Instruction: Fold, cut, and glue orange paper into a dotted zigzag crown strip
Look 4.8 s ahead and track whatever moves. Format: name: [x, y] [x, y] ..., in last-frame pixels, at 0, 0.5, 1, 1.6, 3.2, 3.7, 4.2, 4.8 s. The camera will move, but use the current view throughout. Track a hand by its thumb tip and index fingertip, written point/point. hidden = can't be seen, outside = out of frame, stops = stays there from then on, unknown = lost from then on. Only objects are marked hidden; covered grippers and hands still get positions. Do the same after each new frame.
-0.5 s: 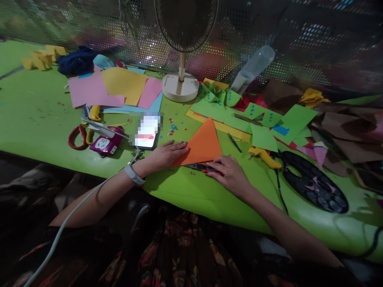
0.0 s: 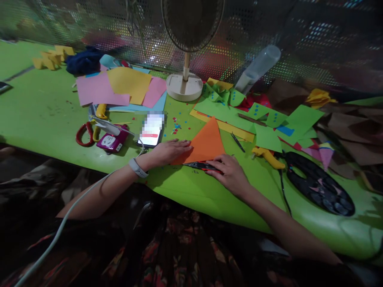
orange paper strip: hidden hidden hidden hidden [239, 131] [235, 120] [232, 117] [229, 115]
red and black craft knife: [201, 166] [196, 167] [191, 167] [236, 132] hidden hidden hidden hidden
left hand: [179, 153]/[192, 149] [179, 153]/[193, 148] [181, 153]/[192, 148] [184, 156]/[186, 139] [179, 129]/[177, 109] [181, 139]/[179, 113] [194, 173]/[201, 149] [193, 171]/[200, 150]
right hand: [208, 170]/[205, 162] [204, 171]/[201, 163] [199, 171]/[196, 163] [240, 139]/[238, 133] [260, 133]/[254, 132] [250, 124]/[245, 119] unknown

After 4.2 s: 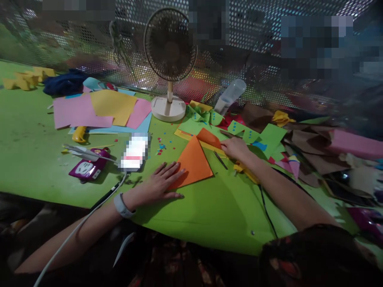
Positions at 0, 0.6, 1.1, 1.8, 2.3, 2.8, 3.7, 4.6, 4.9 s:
orange folded paper triangle: [193, 164] [192, 163] [193, 162] [184, 167] [191, 152] [195, 158] [209, 158] [209, 170] [210, 170]
left hand: [180, 197]/[187, 170] [179, 195]/[185, 171] [179, 191]/[184, 172] [157, 163]/[164, 154] [163, 154]/[164, 146] unknown

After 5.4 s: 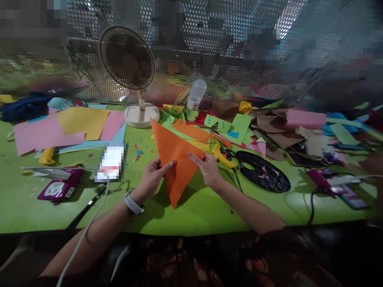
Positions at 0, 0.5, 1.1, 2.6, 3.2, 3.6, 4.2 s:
orange folded paper triangle: [177, 161] [186, 187] [178, 196] [172, 200] [162, 181] [149, 174] [155, 176]
left hand: [175, 164]/[175, 158] [180, 181]/[180, 180] [176, 193]/[171, 194] [137, 193]/[137, 196] [127, 180]/[122, 187] [118, 172]/[115, 176] [120, 169]/[106, 188]
right hand: [189, 156]/[188, 154] [187, 159]/[183, 158] [192, 149]/[191, 148] [195, 180]/[199, 181] [196, 181]/[174, 179] [176, 186]/[160, 172] [182, 186]/[166, 190]

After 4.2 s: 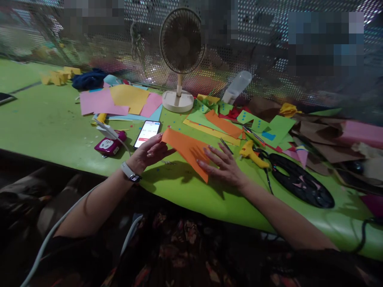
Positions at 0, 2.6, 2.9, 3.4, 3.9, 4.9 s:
left hand: [163, 135]/[149, 148] [184, 160]/[186, 161] [185, 160]/[186, 162] [181, 157]/[181, 161] [166, 153]/[167, 151] [201, 186]/[197, 157]
right hand: [210, 168]/[199, 164] [198, 163]/[198, 166] stops

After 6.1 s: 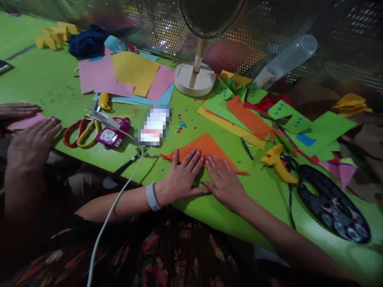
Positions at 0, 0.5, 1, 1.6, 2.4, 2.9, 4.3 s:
left hand: [210, 192]/[206, 157] [209, 191]/[207, 156] [204, 194]/[206, 159] [205, 193]/[206, 158] [206, 193]/[205, 155] [205, 192]/[207, 159] [185, 190]/[186, 151]
right hand: [203, 182]/[204, 160] [202, 182]/[203, 160] [201, 182]/[203, 159] [202, 185]/[206, 161] [203, 163]/[206, 164] [222, 169]/[224, 171] [225, 194]/[237, 167]

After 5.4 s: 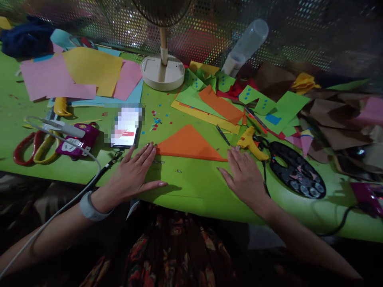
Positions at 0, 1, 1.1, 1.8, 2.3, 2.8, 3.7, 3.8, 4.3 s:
left hand: [165, 184]/[161, 148] [175, 153]/[177, 151] [177, 151]/[175, 150] [190, 169]/[191, 146] [192, 174]/[195, 147] [190, 173]/[193, 147] [183, 175]/[185, 143] [177, 173]/[178, 141] [179, 170]/[174, 138]
right hand: [220, 170]/[224, 152] [199, 153]/[198, 155] [198, 152]/[197, 153] [196, 150]/[198, 152] [207, 151]/[208, 154] [186, 169]/[189, 149] [191, 175]/[198, 150] [197, 175]/[204, 151] [208, 172]/[214, 152]

